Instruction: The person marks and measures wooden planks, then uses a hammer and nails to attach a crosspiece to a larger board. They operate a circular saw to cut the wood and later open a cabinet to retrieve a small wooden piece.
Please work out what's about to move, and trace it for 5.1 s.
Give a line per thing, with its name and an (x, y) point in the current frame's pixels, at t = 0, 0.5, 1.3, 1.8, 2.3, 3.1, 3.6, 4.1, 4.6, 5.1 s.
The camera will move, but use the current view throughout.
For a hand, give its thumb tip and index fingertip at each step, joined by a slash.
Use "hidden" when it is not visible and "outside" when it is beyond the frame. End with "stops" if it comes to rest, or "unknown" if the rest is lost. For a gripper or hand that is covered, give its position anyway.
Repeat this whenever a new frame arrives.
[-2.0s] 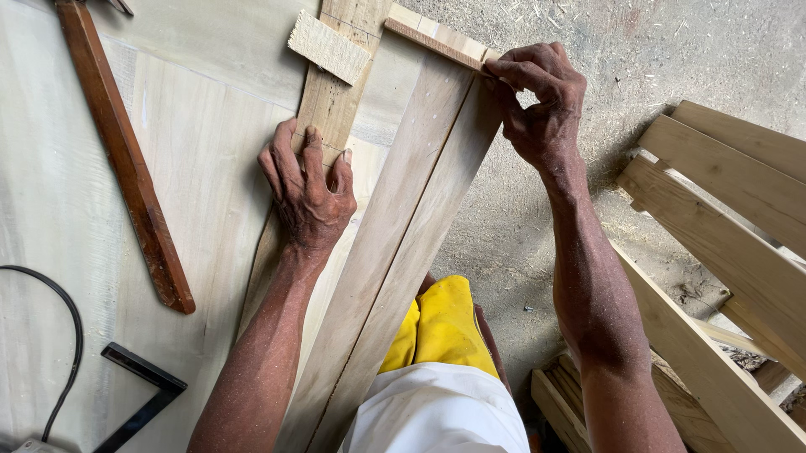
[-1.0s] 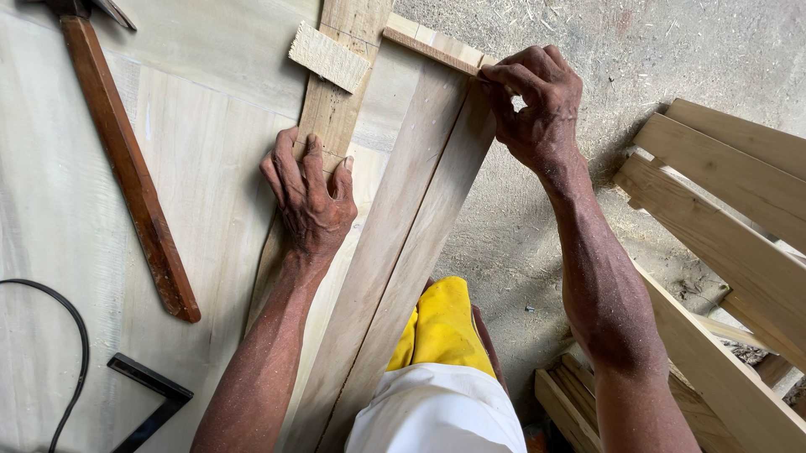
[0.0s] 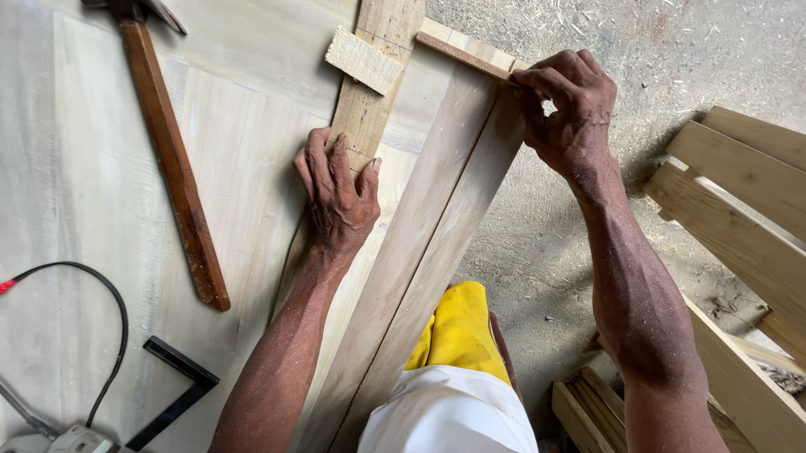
claw hammer with wooden handle: (167, 145) (167, 145) (167, 145) (167, 145) (167, 145) (167, 145) (185, 177) (298, 155) (459, 113) (444, 105)
short thin wooden stick: (463, 57) (464, 58) (463, 60) (462, 60) (464, 61) (341, 57) (273, 88) stops
long narrow wooden plank: (346, 164) (344, 167) (341, 167) (342, 166) (343, 167) (284, 345) stops
left hand: (375, 164)/(345, 136) (374, 165)/(345, 137) (373, 166)/(344, 138) (373, 166)/(345, 140) (372, 167)/(346, 140) (379, 154)/(357, 130) (394, 145)/(366, 116) (396, 147)/(370, 123) (385, 149)/(365, 127) (389, 142)/(368, 122)
right hand: (515, 84)/(517, 80) (515, 85)/(517, 81) (509, 88)/(515, 81) (509, 90)/(514, 81) (510, 90)/(513, 81) (375, 101)/(375, 79) (154, 133)/(170, 56) outside (489, 163)/(481, 120) (482, 153)/(476, 102)

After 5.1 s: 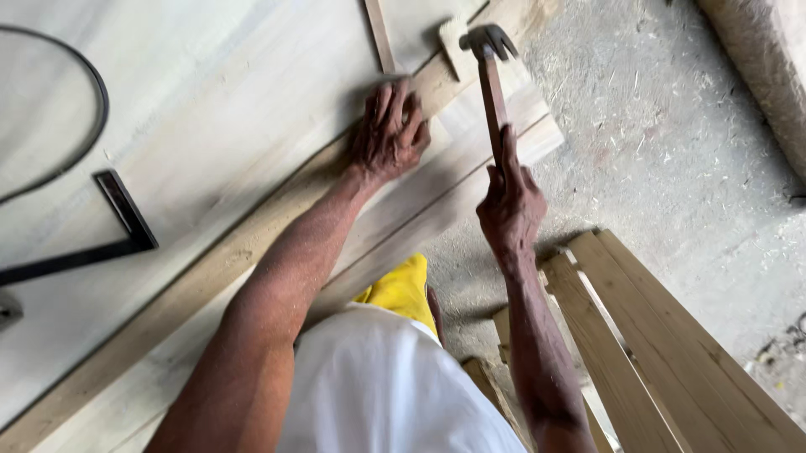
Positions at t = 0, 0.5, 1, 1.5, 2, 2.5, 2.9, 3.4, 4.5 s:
claw hammer with wooden handle: (497, 120) (495, 39) outside (232, 260) outside outside outside outside outside
short thin wooden stick: (379, 34) (379, 34) outside (204, 271) outside outside outside outside outside
long narrow wooden plank: (233, 258) (233, 258) (233, 258) (233, 258) (233, 258) (233, 258) (233, 258) (233, 258) outside
left hand: (422, 124)/(415, 99) (434, 115)/(421, 96) (346, 281)/(333, 271) outside outside outside outside outside outside
right hand: (493, 170)/(516, 131) (464, 67)/(499, 56) outside (268, 241)/(274, 239) outside outside outside outside outside

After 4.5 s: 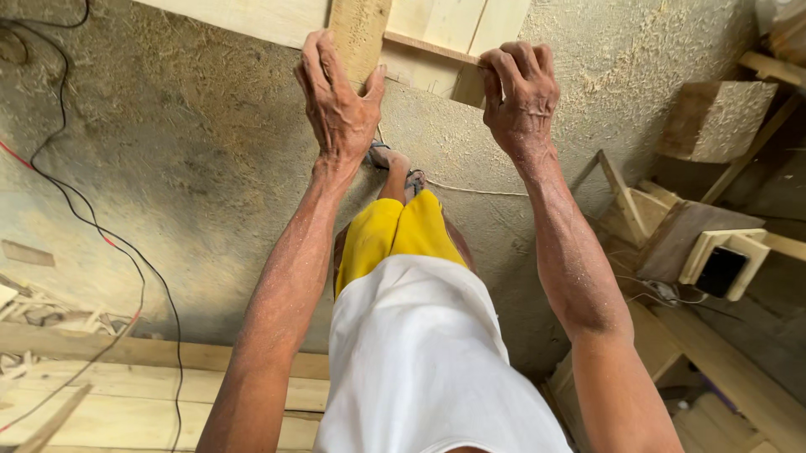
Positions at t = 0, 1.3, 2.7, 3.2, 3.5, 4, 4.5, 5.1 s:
short thin wooden stick: (431, 48) (428, 40) (426, 60) (427, 67) (432, 68) (432, 62) (431, 41) (433, 38)
long narrow wooden plank: (356, 35) outside outside outside outside (362, 29) (355, 51) (359, 49)
right hand: (481, 61)/(485, 60) (479, 64)/(478, 57) (476, 79)/(476, 68) (481, 84)/(478, 72) (483, 84)/(479, 74) (483, 75)/(481, 74) (481, 54)/(481, 56) (488, 52)/(485, 56)

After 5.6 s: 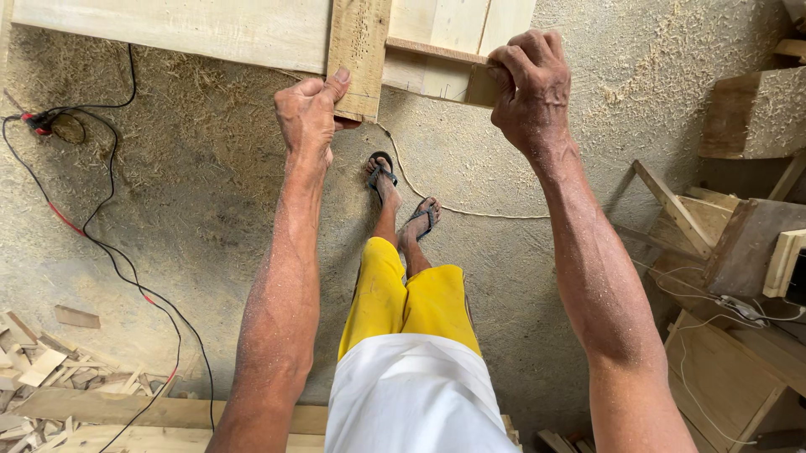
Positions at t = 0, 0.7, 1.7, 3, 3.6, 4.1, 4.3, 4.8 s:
claw hammer with wooden handle: outside outside outside (461, 56) (449, 71) (416, 37) (447, 48) (371, 78)
short thin wooden stick: (437, 52) (436, 53) outside outside hidden hidden hidden hidden
long narrow wooden plank: (359, 57) (357, 55) outside outside (388, 15) (390, 18) (395, 38) (371, 68)
left hand: (343, 71)/(339, 100) (343, 75)/(343, 99) (368, 64)/(367, 90) (368, 39)/(357, 60) (362, 38)/(348, 74) (364, 43)/(346, 70) (364, 42)/(348, 74) (348, 71)/(342, 97)
right hand: (491, 55)/(492, 61) (491, 62)/(493, 66) outside (477, 68)/(469, 54) (449, 110)/(448, 89) (447, 84)/(435, 14) (441, 91)/(423, 25) (366, 87)/(366, 14)

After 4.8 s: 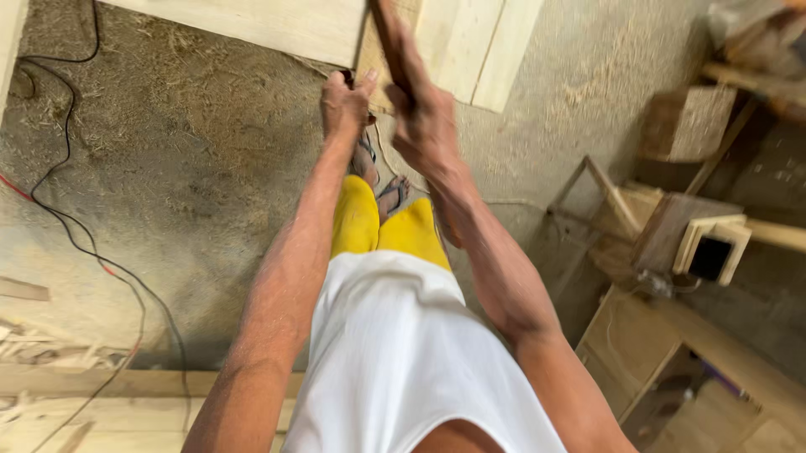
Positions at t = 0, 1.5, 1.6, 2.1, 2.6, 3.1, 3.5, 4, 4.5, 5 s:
claw hammer with wooden handle: (403, 76) outside stops
short thin wooden stick: hidden outside outside (433, 88) (455, 94) (553, 41) (576, 21) outside outside outside
long narrow wooden plank: (380, 57) outside outside outside outside outside outside outside outside outside
left hand: (371, 62)/(360, 84) outside outside (366, 104)/(382, 111) (446, 118)/(447, 103) (545, 56)/(547, 51) (570, 19)/(569, 7) outside outside outside
right hand: (394, 81)/(408, 23) outside outside (380, 49)/(371, 42) (474, 101)/(464, 88) (573, 47)/(567, 35) (610, 28)/(609, 7) outside outside outside

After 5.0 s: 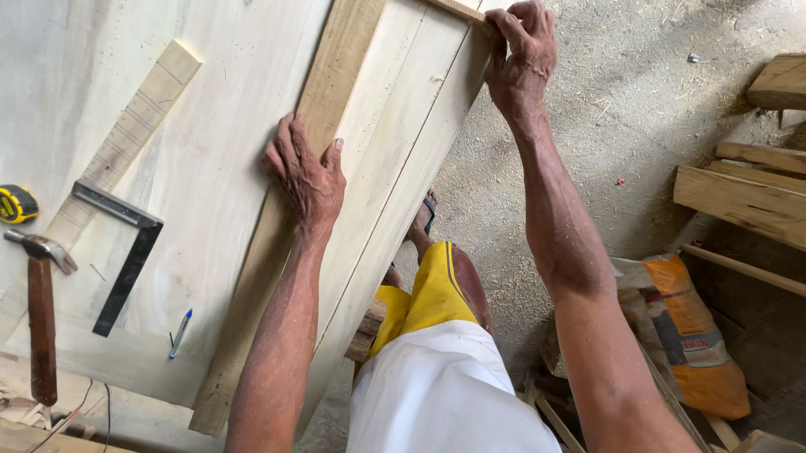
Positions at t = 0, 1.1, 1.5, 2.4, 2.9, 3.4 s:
claw hammer with wooden handle: (42, 315) (42, 315) (42, 315) hidden hidden (80, 286)
short thin wooden stick: (456, 9) (452, 6) (463, 3) outside stops
long narrow wooden plank: (302, 170) (322, 134) (327, 139) (334, 105) stops
left hand: (339, 145)/(299, 117) (362, 112)/(330, 79) (376, 94)/(342, 57) (382, 106)/(355, 68) (398, 92)/(376, 57) (382, 95)/(354, 56)
right hand: (484, 4)/(484, 4) (492, 22)/(496, 20) (496, 24)/(494, 17) unknown

